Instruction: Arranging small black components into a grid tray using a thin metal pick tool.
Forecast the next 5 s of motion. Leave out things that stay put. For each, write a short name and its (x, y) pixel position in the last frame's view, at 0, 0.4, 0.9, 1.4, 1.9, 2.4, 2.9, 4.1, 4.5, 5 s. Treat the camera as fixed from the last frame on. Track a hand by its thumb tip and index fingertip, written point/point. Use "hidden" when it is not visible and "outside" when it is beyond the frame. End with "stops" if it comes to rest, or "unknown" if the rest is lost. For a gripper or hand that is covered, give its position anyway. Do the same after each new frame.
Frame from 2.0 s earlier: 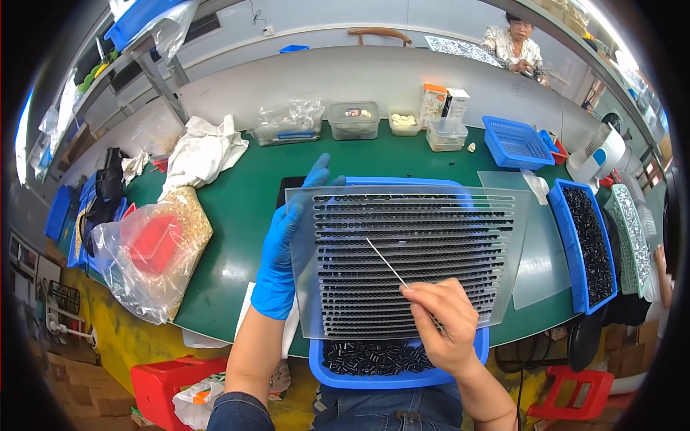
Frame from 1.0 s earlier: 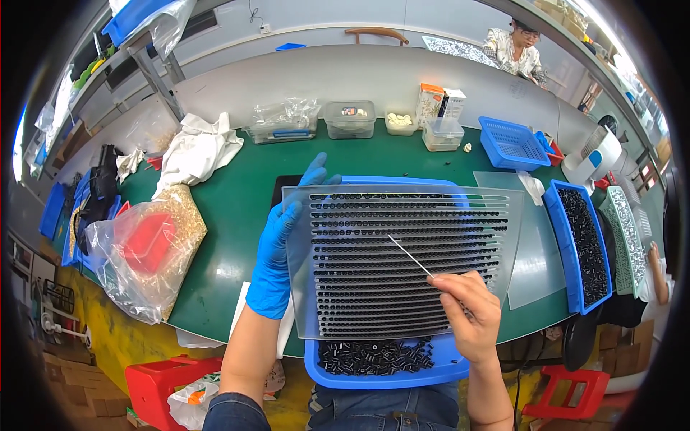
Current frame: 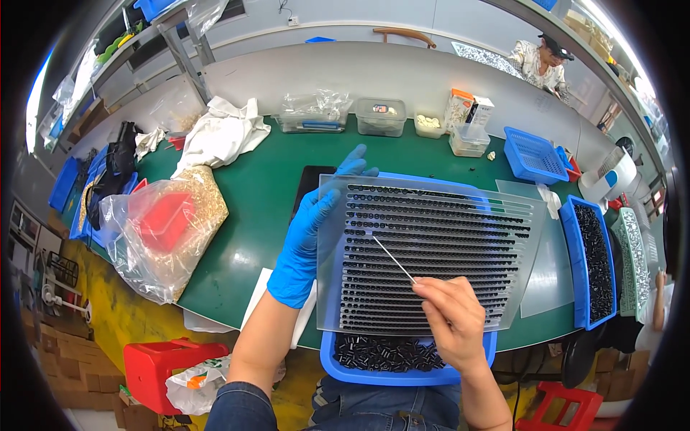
thin metal pick: (410, 277) (397, 280) (385, 275) (402, 275) (423, 276) (455, 278) (483, 279) (489, 275) (464, 273) (468, 271)
right hand: (421, 301)/(415, 286) (415, 304)/(407, 289) (402, 301)/(393, 285) (412, 302)/(405, 284) (433, 301)/(428, 285) (467, 300)/(462, 285) (490, 301)/(489, 286) (496, 293)/(493, 279) (472, 287)/(468, 276) (476, 284)/(470, 274)

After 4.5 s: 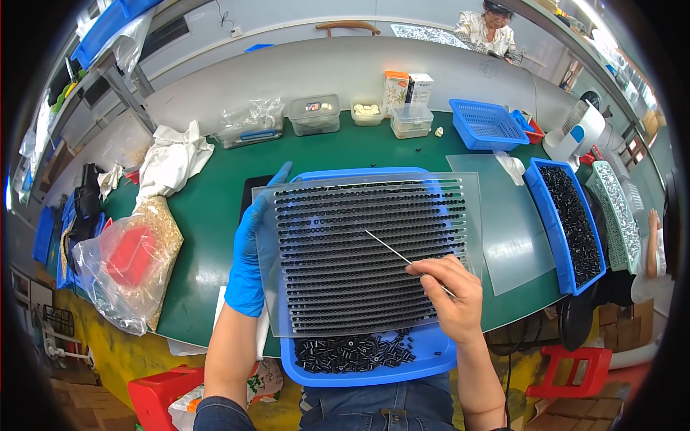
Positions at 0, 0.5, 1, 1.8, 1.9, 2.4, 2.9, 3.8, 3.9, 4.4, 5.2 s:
thin metal pick: (411, 263) (415, 260) (410, 260) (393, 266) (396, 266) (390, 267) (433, 259) (497, 252) (497, 251) (488, 256) (491, 255)
right hand: (422, 277)/(416, 265) (425, 273)/(417, 262) (421, 271)/(415, 262) (397, 287)/(394, 272) (400, 284)/(397, 268) (400, 284)/(392, 268) (440, 270)/(430, 256) (509, 262)/(500, 253) (510, 263)/(502, 255) (501, 270)/(494, 261) (502, 268)/(495, 259)

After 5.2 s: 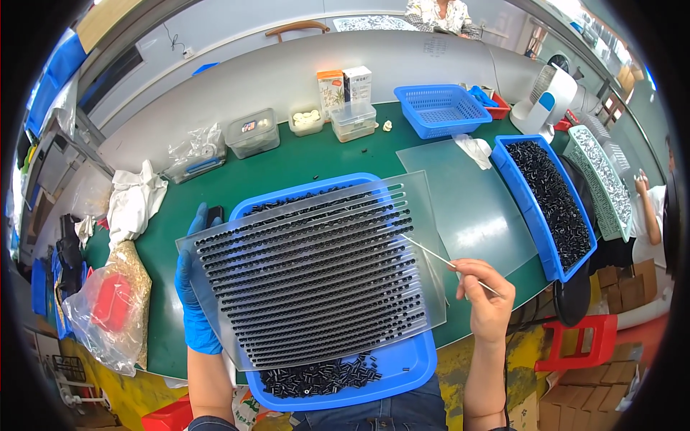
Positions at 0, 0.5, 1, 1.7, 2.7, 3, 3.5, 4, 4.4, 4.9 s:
clear slotted grid tray with black components: (313, 270) (314, 274) (313, 276) (312, 279) (312, 277) (314, 274) (311, 281) (303, 284) stops
thin metal pick: (450, 264) (381, 297) (432, 278) (364, 306) (425, 279) (449, 271) (339, 332) (303, 327) (344, 314) (307, 324)
right hand: (464, 277)/(455, 267) (397, 310)/(388, 300) (444, 292)/(436, 282) (379, 317)/(369, 307) (438, 292)/(428, 278) (464, 283)/(455, 269) (356, 346)/(347, 329) (317, 348)/(305, 332) (361, 335)/(348, 320) (329, 340)/(317, 328)

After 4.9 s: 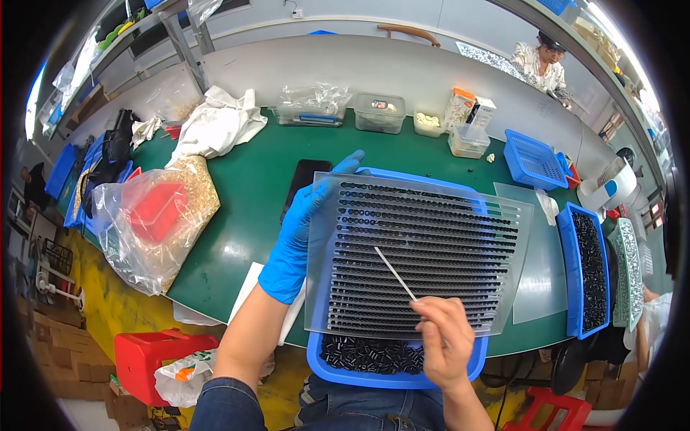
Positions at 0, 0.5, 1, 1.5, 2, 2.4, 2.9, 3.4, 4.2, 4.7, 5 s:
thin metal pick: (412, 296) (407, 290) (396, 298) (390, 299) (389, 297) (387, 296) (386, 295) (443, 301) (420, 302) (444, 302) (468, 299)
left hand: (332, 181)/(358, 163) (331, 183)/(356, 164) (332, 180)/(357, 163) (333, 179)/(358, 159) (331, 183)/(355, 163) (331, 182)/(355, 164) (329, 180)/(355, 162) (327, 179)/(354, 163) (324, 180)/(352, 163) (322, 181)/(351, 165) (321, 179)/(344, 158)
right hand: (428, 317)/(420, 303) (418, 313)/(409, 297) (412, 318)/(402, 303) (402, 326)/(393, 309) unknown

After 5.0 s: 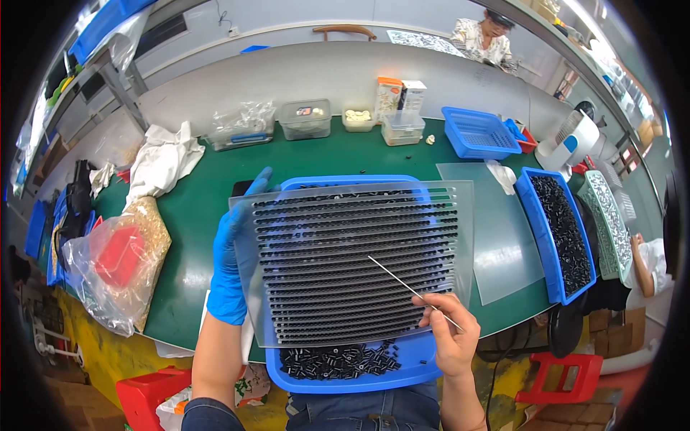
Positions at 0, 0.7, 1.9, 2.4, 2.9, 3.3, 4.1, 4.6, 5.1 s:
thin metal pick: (416, 293) (470, 279) (432, 290) (474, 279) (464, 286) (401, 302) (474, 283) (390, 307) (374, 305)
right hand: (430, 311)/(423, 296) (488, 294)/(480, 283) (454, 300)/(443, 291) (494, 291)/(485, 283) (492, 299)/(479, 292) (421, 316)/(408, 303) (497, 297)/(484, 286) (418, 326)/(404, 310) (393, 326)/(382, 311)

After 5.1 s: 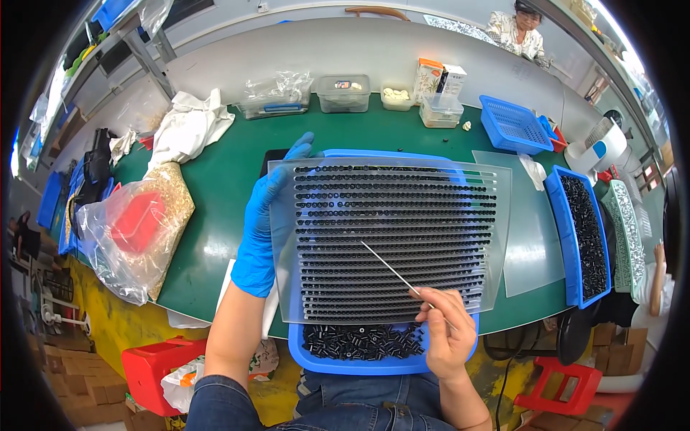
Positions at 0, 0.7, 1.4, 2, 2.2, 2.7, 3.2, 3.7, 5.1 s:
clear slotted grid tray with black components: (389, 241) (388, 240) (387, 237) (388, 238) (389, 238) (385, 236) (364, 239) (381, 233) (386, 236)
thin metal pick: (409, 284) (449, 282) (397, 281) (409, 277) (421, 278) (418, 278) (424, 255) (385, 279) (360, 289)
right hand: (426, 308)/(416, 291) (474, 305)/(464, 288) (424, 304)/(415, 289) (433, 299)/(422, 284) (445, 301)/(435, 286) (329, 276)/(312, 259) (454, 282)/(437, 267) (419, 305)/(402, 292) (383, 312)/(371, 297)

